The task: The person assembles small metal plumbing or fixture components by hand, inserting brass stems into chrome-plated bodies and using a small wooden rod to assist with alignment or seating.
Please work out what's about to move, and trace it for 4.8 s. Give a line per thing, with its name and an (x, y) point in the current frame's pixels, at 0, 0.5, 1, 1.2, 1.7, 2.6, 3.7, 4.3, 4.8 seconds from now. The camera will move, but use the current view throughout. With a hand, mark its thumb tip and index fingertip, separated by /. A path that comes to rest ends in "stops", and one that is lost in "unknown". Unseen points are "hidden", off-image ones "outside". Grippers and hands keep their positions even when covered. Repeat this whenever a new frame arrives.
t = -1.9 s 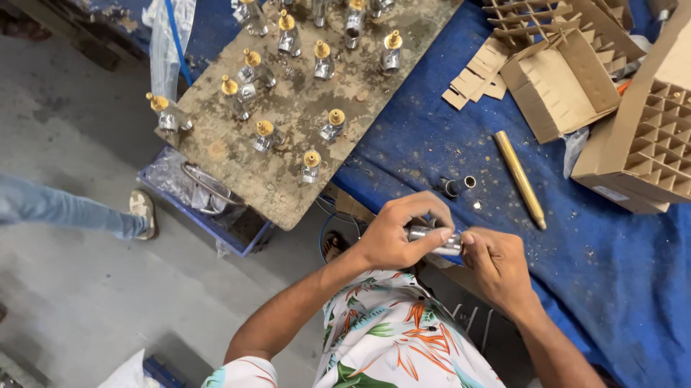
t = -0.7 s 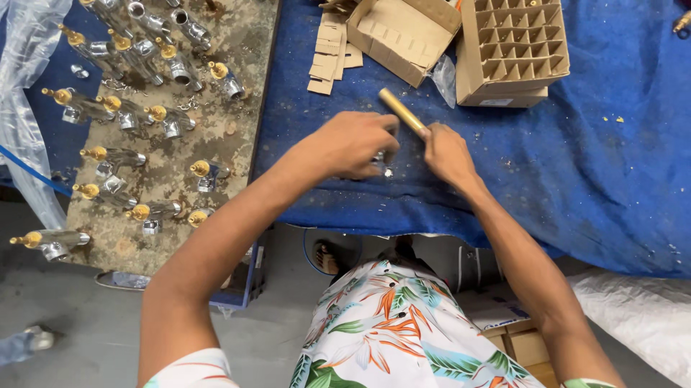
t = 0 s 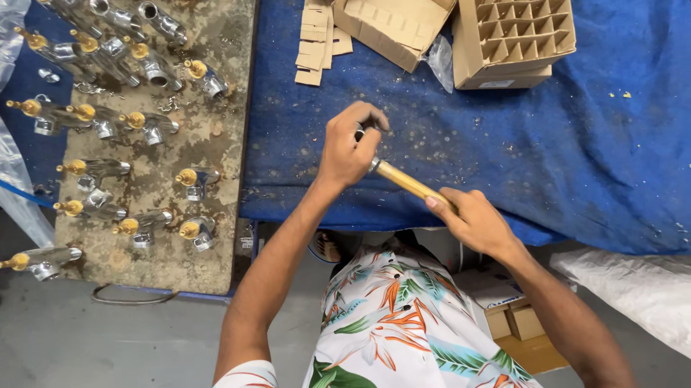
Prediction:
brass-colored rod: (416, 186) (406, 188) (404, 190) (403, 189) (402, 187) (412, 189) (422, 180) (448, 143) (419, 111)
chrome valve body with brass stem: (365, 145) (359, 141) (364, 139) (366, 137) (375, 123) hidden (381, 134) (301, 47) outside
left hand: (375, 130)/(381, 128) (364, 127)/(369, 127) (367, 127)/(373, 129) (369, 128)/(375, 132) (376, 114)/(383, 123) (428, 115)/(404, 91) (406, 132)/(386, 140) (319, 41)/(311, 38) outside
right hand: (430, 200)/(443, 213) (428, 197)/(445, 214) (415, 203)/(439, 211) (410, 200)/(433, 211) (407, 196)/(431, 201) (408, 191)/(442, 199) (421, 192)/(445, 204) (454, 161)/(481, 159) (416, 122)/(438, 121)

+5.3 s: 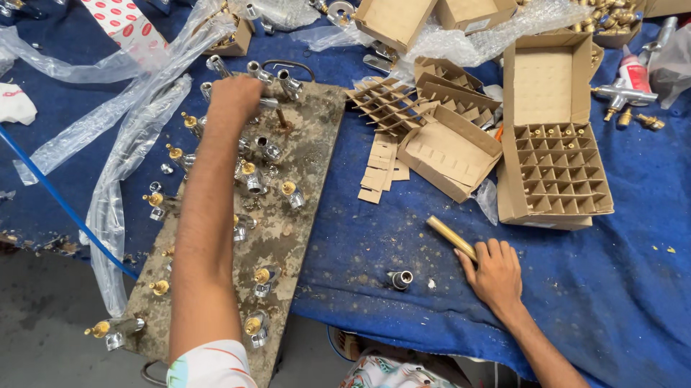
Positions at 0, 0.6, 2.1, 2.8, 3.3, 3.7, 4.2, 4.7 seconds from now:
chrome valve body with brass stem: (257, 101) hidden hidden (279, 136) (279, 136) hidden hidden hidden
chrome valve body: hidden hidden hidden (354, 326) (401, 344) (407, 368) (407, 341) (383, 285)
brass valve stem: hidden hidden hidden (627, 118) (439, 336) (447, 345) (443, 329) hidden
left hand: (254, 103)/(257, 97) (271, 98)/(266, 98) unknown
right hand: (457, 252)/(478, 256) (456, 252)/(476, 254) (595, 153)/(602, 147) (650, 124)/(628, 127) (454, 347)/(451, 323) (451, 353)/(452, 346) (436, 318)/(447, 334) (476, 280)/(487, 267)

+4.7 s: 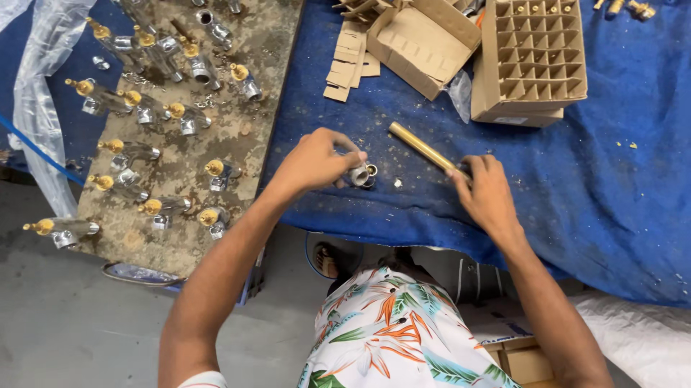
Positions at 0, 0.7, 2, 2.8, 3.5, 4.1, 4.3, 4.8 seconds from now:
brass-colored rod: (432, 154) (457, 186) (425, 194) (475, 183) (478, 185) (447, 195) (468, 192) (480, 154)
chrome valve body: (354, 169) (386, 149) (394, 153) hidden hidden (399, 145) (326, 87) (261, 78)
left hand: (363, 159)/(357, 159) (400, 132)/(396, 153) (407, 133)/(397, 154) (469, 136)/(458, 124) (473, 139)/(462, 122) (433, 130)/(420, 142) (338, 48)/(353, 82) (268, 58)/(258, 54)
right hand: (449, 172)/(461, 161) (474, 202)/(468, 224) (448, 202)/(459, 220) (462, 190)/(479, 198) (468, 193)/(487, 203) (446, 206)/(462, 211) (469, 206)/(486, 210) (483, 165)/(502, 158)

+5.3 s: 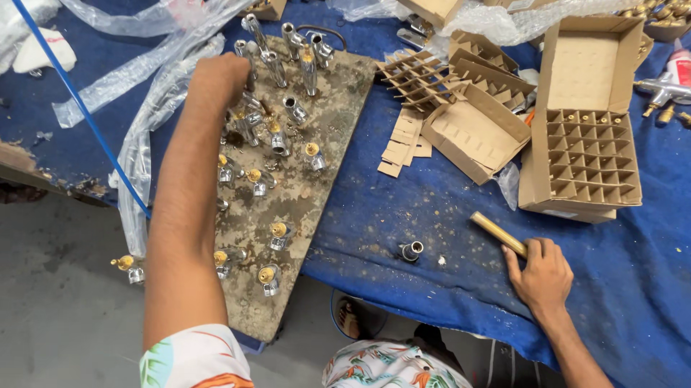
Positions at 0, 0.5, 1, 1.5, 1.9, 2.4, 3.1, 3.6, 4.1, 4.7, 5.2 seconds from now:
brass-colored rod: (505, 239) (509, 239) (504, 231) (501, 269) (501, 269) (501, 269) (501, 269) (501, 269) (501, 269) (501, 269) (494, 268)
chrome valve body: (283, 119) (262, 90) (258, 97) (258, 97) (258, 97) (258, 97) hidden hidden hidden hidden hidden
chrome valve body: (295, 110) (295, 110) (315, 114) (342, 120) (392, 275) (386, 297) (381, 281) (390, 285) (403, 299) (405, 296) (395, 238)
brass valve stem: hidden hidden hidden hidden hidden hidden (466, 264) (430, 278) (441, 294) (449, 298) (421, 254)
left hand: (231, 94)/(244, 85) (256, 94)/(259, 84) (301, 110)/(303, 109) (331, 99)/(344, 106) (379, 273)/(387, 251) (382, 294)/(382, 274) (379, 284)/(369, 265) (397, 298)/(388, 270) (408, 312)/(404, 282) (413, 310)/(413, 279) (409, 225)/(402, 227)
right hand: (506, 249)/(527, 247) (508, 247)/(527, 244) (507, 239)/(526, 237) (557, 220)/(569, 214) (557, 114)/(561, 106) (588, 97)/(581, 86) (482, 259)/(468, 249) (433, 286)/(433, 267) (432, 283)/(433, 287) (446, 299)/(449, 293) (471, 255)/(469, 257)

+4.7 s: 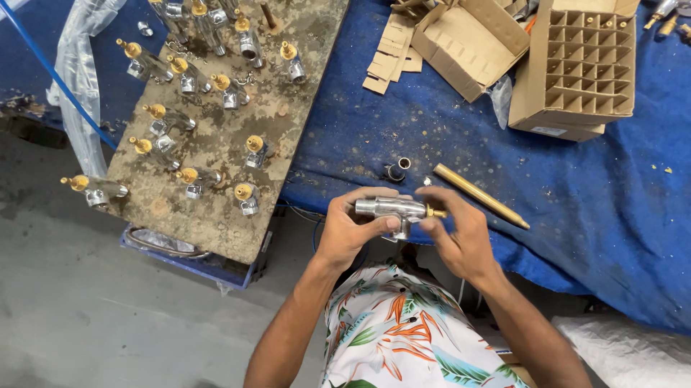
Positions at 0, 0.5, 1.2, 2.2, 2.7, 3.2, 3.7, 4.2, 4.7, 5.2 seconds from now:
brass-colored rod: (482, 196) (479, 194) (479, 183) (450, 199) (492, 194) (494, 196) (482, 186) (483, 184) (481, 194) (500, 159)
chrome valve body: (390, 210) (378, 152) (416, 142) (425, 150) hidden hidden hidden (462, 133) (396, 108) (291, 94)
brass valve stem: (434, 212) (405, 170) hidden hidden hidden hidden hidden hidden hidden (307, 111)
left hand: (398, 221)/(398, 194) (397, 138)/(390, 143) (444, 145)/(421, 145) (472, 144)/(427, 141) (503, 148)/(491, 134) (494, 133)/(493, 134) (502, 127)/(489, 122) (486, 133)/(463, 135) (431, 104)/(418, 109) (281, 74)/(292, 74)
right hand: (432, 211)/(434, 210) (458, 175)/(455, 180) (493, 190)/(494, 208) (458, 196)/(460, 210) (476, 193)/(491, 211) (475, 197)/(491, 211) (466, 191)/(490, 216) (483, 197)/(495, 212) (500, 204)/(508, 229) (497, 172)/(521, 168)

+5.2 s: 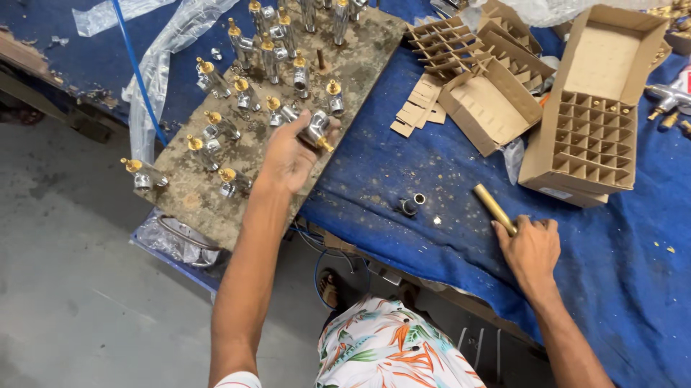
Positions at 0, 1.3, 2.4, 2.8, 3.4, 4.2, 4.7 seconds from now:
brass-colored rod: (499, 213) (501, 231) stops
chrome valve body: (313, 128) (320, 56) (330, 56) (335, 56) (335, 56) hidden hidden
brass valve stem: (325, 144) hidden hidden (333, 40) (333, 40) hidden hidden
chrome valve body: hidden hidden outside (382, 215) (330, 262) (390, 253) (395, 267)
brass valve stem: hidden hidden hidden hidden hidden (416, 255) (424, 271)
left hand: (307, 112)/(316, 113) (312, 56)/(319, 42) (340, 4)/outside (359, 194)/(405, 177) (310, 250)/(340, 228) (391, 245)/(395, 235) (400, 259)/(402, 240)
right hand: (494, 224)/(518, 223) (490, 226)/(504, 217) (517, 221)/(528, 212) (591, 118)/(597, 112) (615, 143)/(611, 138) (419, 267)/(419, 247) (416, 263)/(421, 261)

